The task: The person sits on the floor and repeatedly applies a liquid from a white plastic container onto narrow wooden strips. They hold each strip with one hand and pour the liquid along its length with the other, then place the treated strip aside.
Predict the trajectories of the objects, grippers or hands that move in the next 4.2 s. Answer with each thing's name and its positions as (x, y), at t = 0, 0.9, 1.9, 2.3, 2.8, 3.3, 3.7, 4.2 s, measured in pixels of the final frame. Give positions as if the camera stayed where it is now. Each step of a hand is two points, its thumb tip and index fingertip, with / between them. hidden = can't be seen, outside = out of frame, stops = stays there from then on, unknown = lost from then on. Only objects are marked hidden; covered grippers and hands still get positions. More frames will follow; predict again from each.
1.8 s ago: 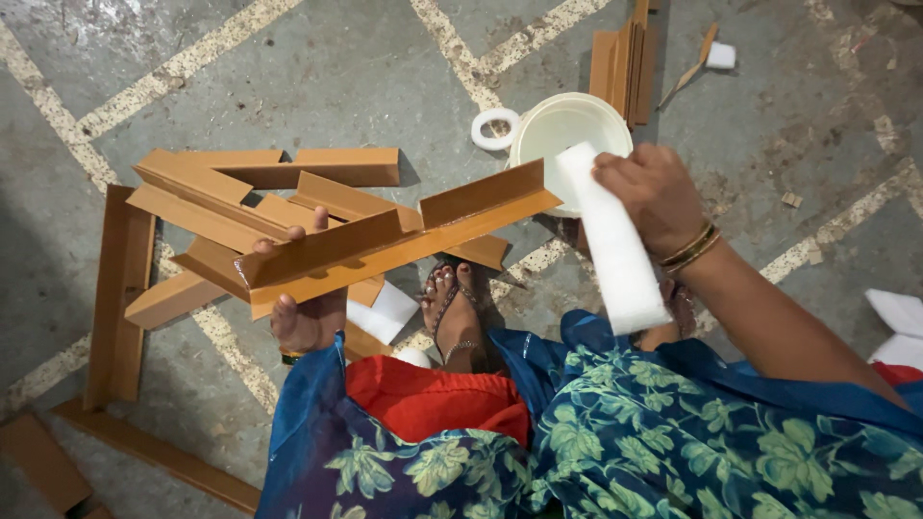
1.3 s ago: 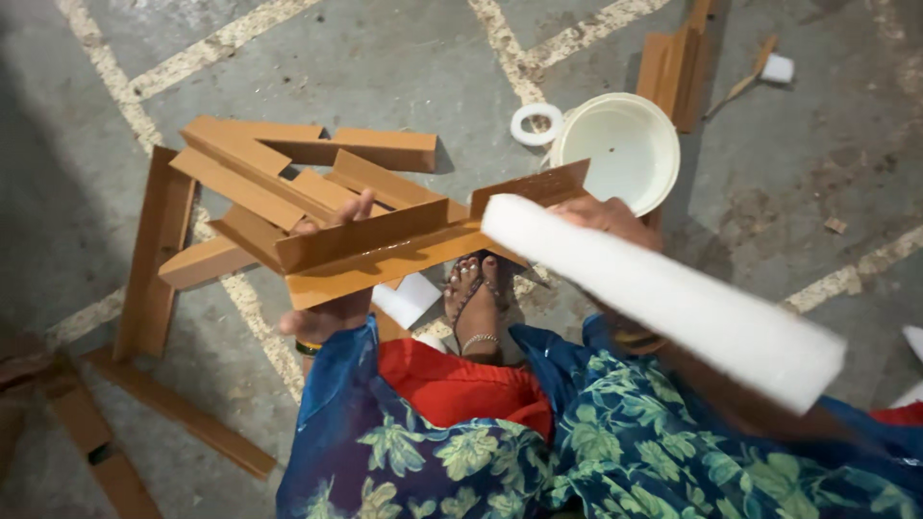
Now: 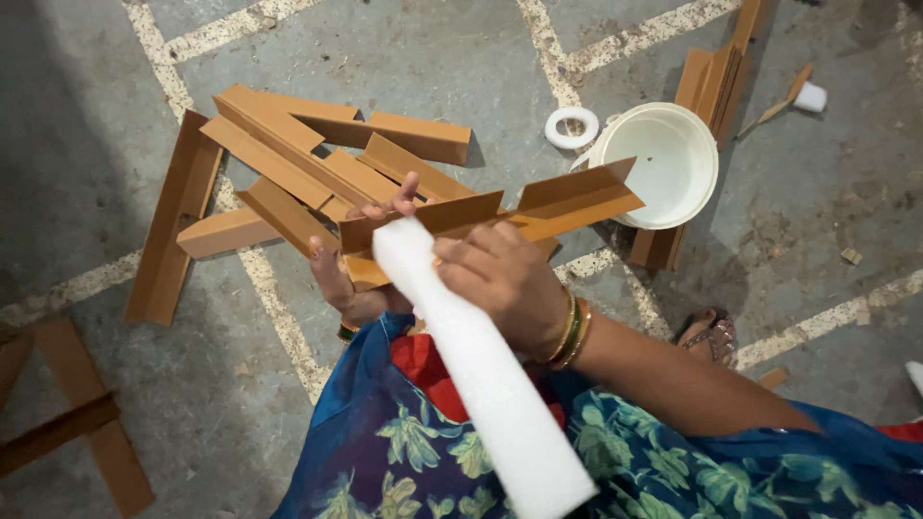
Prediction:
notched brown cardboard angle strip: (493, 225) (497, 230) (483, 229) (509, 250) (538, 271) (538, 251) (591, 232) (670, 279)
long white foam strip: (480, 368) (591, 327) (717, 277) (709, 106) (585, 143) (837, 119) (890, 172) (727, 213)
left hand: (311, 243)/(377, 213) (298, 242)/(377, 215) (255, 276)/(362, 234) (383, 439)/(462, 353) (458, 485)/(510, 412) (440, 460)/(504, 387) (494, 405)/(497, 403) (610, 475)/(601, 445)
right hand: (437, 296)/(443, 270) (558, 269)/(562, 245) (681, 223)/(686, 197) (686, 177)/(677, 150) (598, 174)/(590, 181) (747, 190)/(770, 151) (768, 212)/(785, 197) (716, 250)/(729, 221)

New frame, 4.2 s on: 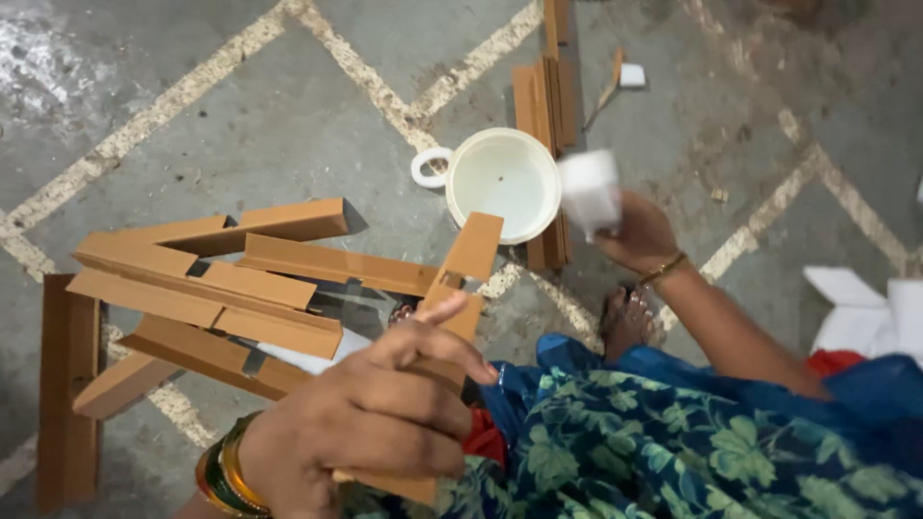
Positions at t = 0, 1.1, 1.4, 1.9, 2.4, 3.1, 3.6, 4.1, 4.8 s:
notched brown cardboard angle strip: (450, 303) (460, 321) (453, 307) (418, 281) (398, 291) (402, 292) (351, 287) (326, 274) (315, 265)
long white foam strip: (590, 190) (380, 217) (454, 167) (612, 169) (622, 359) (491, 366) (717, 135) (615, 175) (608, 159)
left hand: outside/(458, 470) (359, 477)/(438, 481) (341, 498)/(428, 479) (308, 463)/(364, 367) (321, 396)/(376, 300) (358, 395)/(395, 306) (151, 397)/(284, 282) (40, 417)/(212, 301) (48, 331)/(130, 293)
right hand: (594, 225)/(594, 197) (494, 304)/(489, 240) (560, 290)/(545, 246) (564, 215)/(575, 185) (514, 284)/(515, 251) (487, 302)/(482, 291) (601, 181)/(612, 167) (565, 215)/(575, 186) (536, 218)/(538, 200)

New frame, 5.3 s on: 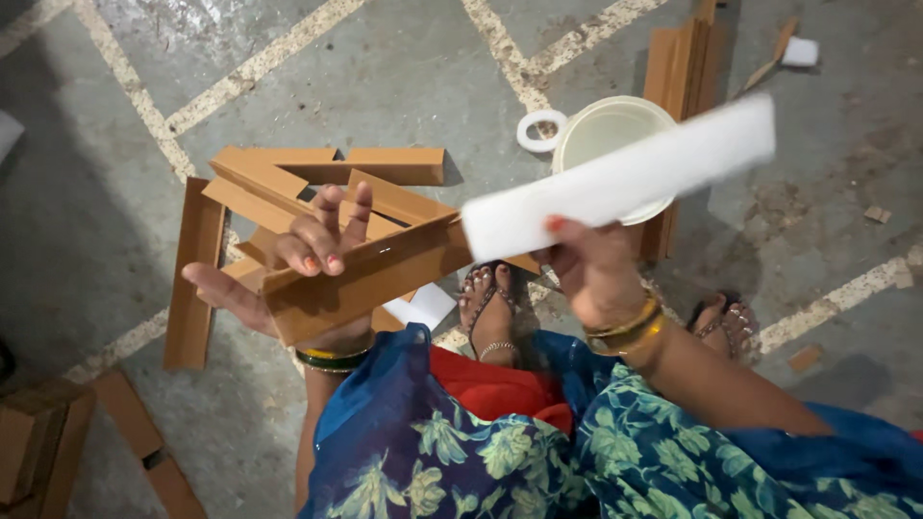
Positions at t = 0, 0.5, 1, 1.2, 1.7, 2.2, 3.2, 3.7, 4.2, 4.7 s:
notched brown cardboard angle strip: (404, 262) (233, 341) outside outside (233, 510) (139, 460) stops
long white foam strip: (620, 179) (669, 125) (627, 139) (612, 144) (576, 155) (628, 140) (690, 193) (703, 178) (688, 181) (734, 185)
notched brown cardboard angle strip: (411, 208) (411, 208) (411, 208) (411, 208) (411, 208) (411, 208) (411, 208) (411, 208) (411, 208) (445, 236)
left hand: (183, 283)/(313, 276) (42, 439)/(176, 359) outside outside outside (208, 452)/(175, 456) (541, 379)/(537, 351) (385, 232)/(371, 235) (437, 262)/(452, 222) (426, 234)/(455, 202)
right hand: (552, 216)/(551, 186) (708, 163)/(691, 154) (611, 170)/(605, 170) (607, 169)/(603, 169) (600, 168)/(594, 169) (640, 152)/(630, 141) (647, 215)/(640, 209) (654, 200)/(652, 174) (636, 211)/(634, 195) (659, 223)/(657, 208)

